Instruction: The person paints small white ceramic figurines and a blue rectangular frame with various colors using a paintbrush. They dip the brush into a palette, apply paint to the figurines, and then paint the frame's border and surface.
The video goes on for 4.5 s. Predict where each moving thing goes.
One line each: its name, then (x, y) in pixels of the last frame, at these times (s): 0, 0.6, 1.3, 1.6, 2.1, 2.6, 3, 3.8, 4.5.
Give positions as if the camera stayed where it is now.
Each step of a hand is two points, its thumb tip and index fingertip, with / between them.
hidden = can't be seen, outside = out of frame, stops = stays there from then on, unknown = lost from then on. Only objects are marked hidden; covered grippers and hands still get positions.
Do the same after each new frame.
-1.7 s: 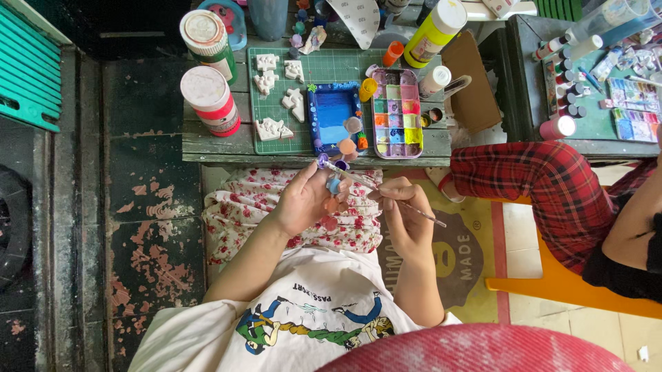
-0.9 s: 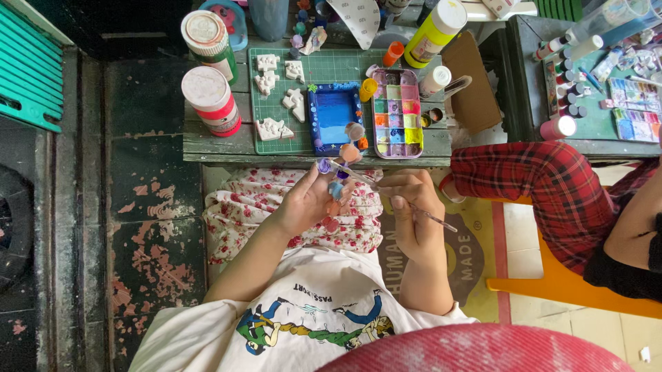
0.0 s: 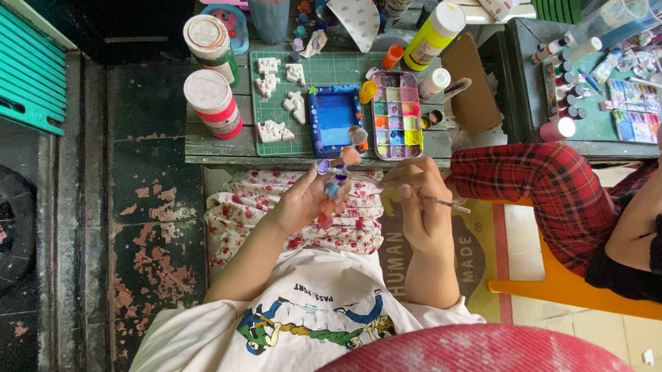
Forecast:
thin paintbrush: (400, 190) (392, 197) (391, 190) (391, 198) (399, 190) (397, 196) (400, 189) (409, 173) (387, 192)
left hand: (313, 165)/(351, 169) (312, 165)/(352, 170) (310, 164)/(347, 177) (310, 164)/(347, 177) (309, 163)/(348, 174) (309, 164)/(347, 169) (309, 166)/(342, 180) (310, 163)/(336, 191) (315, 162)/(355, 161)
right hand: (401, 181)/(395, 185) (390, 191)/(385, 191) (396, 186)/(391, 186) (393, 198)/(392, 198) (408, 188)/(410, 190) (404, 195)/(407, 195) (411, 187)/(420, 191) (429, 168)/(426, 176) (396, 197)/(403, 196)

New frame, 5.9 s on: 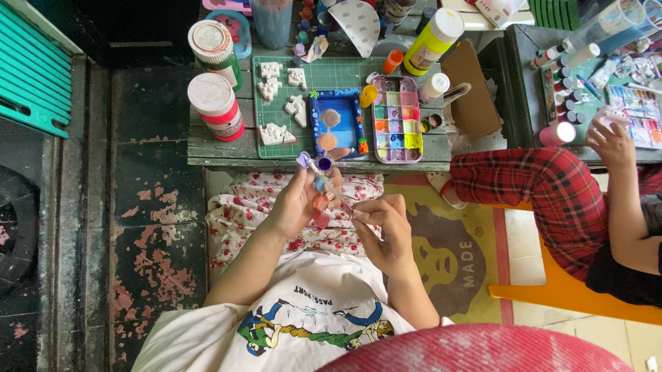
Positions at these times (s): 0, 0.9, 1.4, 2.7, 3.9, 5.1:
thin paintbrush: (345, 205) (382, 194) (384, 188) (408, 173) (458, 147) (379, 126)
strip of small paint pots: (322, 183) (323, 186) (324, 186) (323, 171) (345, 59) (332, 64)
left hand: (299, 159)/(344, 154) (304, 161)/(351, 162) (308, 160)/(352, 162) (303, 154)/(332, 153) (344, 59)/(337, 53) (293, 149)/(319, 167)
right hand: (354, 219)/(360, 216) (389, 193)/(390, 193) (385, 185)/(386, 186) (442, 171)/(437, 175) (483, 151)/(475, 151) (316, 149)/(347, 140)

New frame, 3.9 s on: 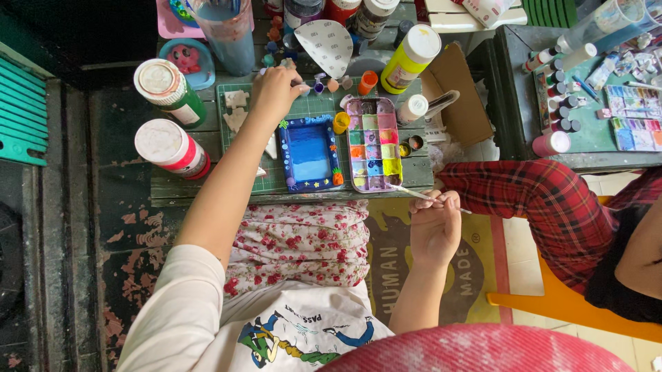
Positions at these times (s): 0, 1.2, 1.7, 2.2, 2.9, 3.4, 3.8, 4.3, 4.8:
thin paintbrush: (426, 197) (339, 176) (338, 178) (388, 246) (323, 322) (310, 318) (327, 293) (301, 309) (304, 309)
strip of small paint pots: (309, 90) (293, 101) stops
blue decorated rectangular frame: (309, 153) (309, 153) (306, 158) (275, 132) (237, 147) (237, 146) (231, 142) (238, 143) (239, 145)
left hand: (308, 91)/(300, 85) (254, 196)/(287, 208) (281, 178)/(288, 162) (247, 207)/(235, 153) (235, 234)/(196, 186) (240, 236)/(199, 193) (234, 233)/(195, 187) (239, 231)/(207, 187) (237, 234)/(202, 188)
right hand: (453, 202)/(443, 203) (274, 199)/(304, 193) (273, 203)/(303, 192) (410, 308)/(391, 261) (324, 335)/(333, 319) (310, 329)/(320, 317) (332, 306)/(340, 292) (301, 322)/(309, 307) (297, 313)/(307, 302)

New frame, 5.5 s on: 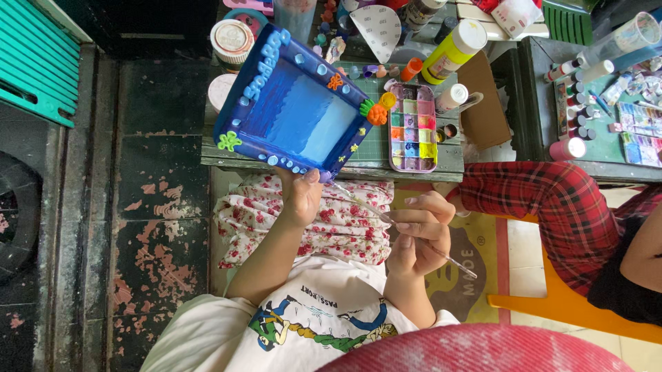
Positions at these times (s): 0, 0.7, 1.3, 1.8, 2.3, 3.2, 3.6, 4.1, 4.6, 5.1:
right hand: (404, 232)/(404, 226) (396, 227)/(399, 225) (402, 228)/(403, 224) (400, 227)/(401, 225) (389, 228)/(392, 230) (389, 227)/(393, 228) (391, 226)/(394, 227) (397, 227)/(400, 229) (395, 227)/(400, 226) (391, 226)/(395, 224)

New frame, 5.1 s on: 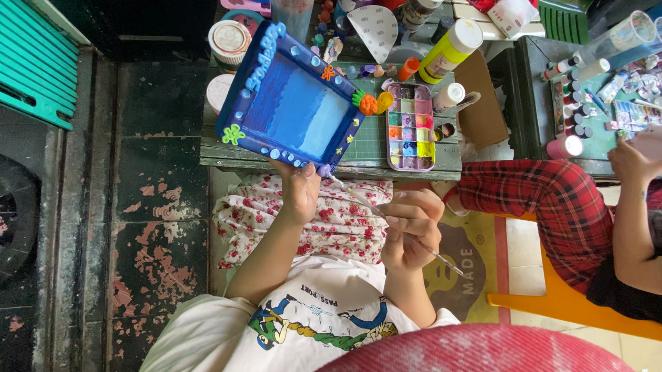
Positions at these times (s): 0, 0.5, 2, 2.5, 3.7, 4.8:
thin paintbrush: (395, 223) (393, 229) (429, 168) (436, 175) (394, 221) (415, 199)
blue decorated rectangular frame: (294, 102) (295, 107) (304, 132) (298, 143) (306, 166) (320, 185)
left hand: (311, 169)/(275, 129) (313, 171)/(283, 138) (266, 182)/(305, 141) (277, 197)/(306, 145) (292, 177)/(305, 120) (292, 215)/(311, 134)
right hand: (388, 222)/(393, 220) (387, 224)/(391, 227) (442, 192)/(439, 175) (449, 196)/(447, 173) (388, 215)/(390, 212) (408, 192)/(403, 191)

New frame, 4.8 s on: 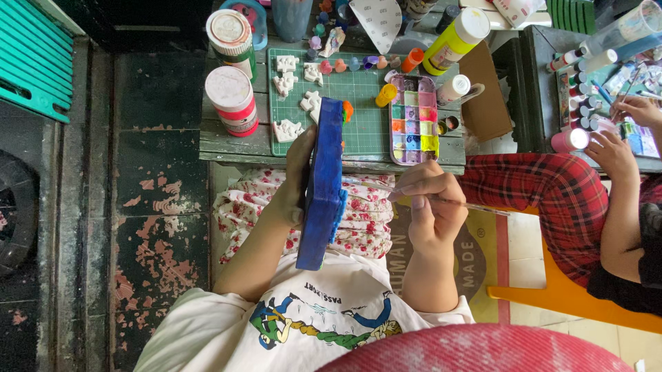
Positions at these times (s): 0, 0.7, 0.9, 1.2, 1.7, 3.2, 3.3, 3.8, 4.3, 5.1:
thin paintbrush: (422, 197) (421, 199) (418, 199) (418, 201) (415, 200) (410, 212) (416, 212) (399, 224) (391, 224) (415, 199)
blue decorated rectangular frame: (324, 183) (317, 186) (316, 186) (315, 186) (316, 186) (313, 183) (306, 178) (290, 171) stops
left hand: (295, 214)/(314, 130) (288, 218)/(309, 133) (286, 218)/(307, 133) (287, 217)/(309, 132) (286, 216)/(307, 133) (288, 205)/(302, 129) (286, 203)/(300, 129) (281, 209)/(296, 137) (278, 207)/(294, 137) (276, 212)/(289, 149)
right hand: (416, 191)/(410, 189) (405, 194)/(402, 189) (402, 195)/(398, 192) (399, 195)/(396, 191) (394, 195)/(390, 191) (392, 206)/(392, 204) (400, 201)/(400, 202) (387, 212)/(386, 213) (382, 213)/(380, 214) (408, 193)/(407, 192)

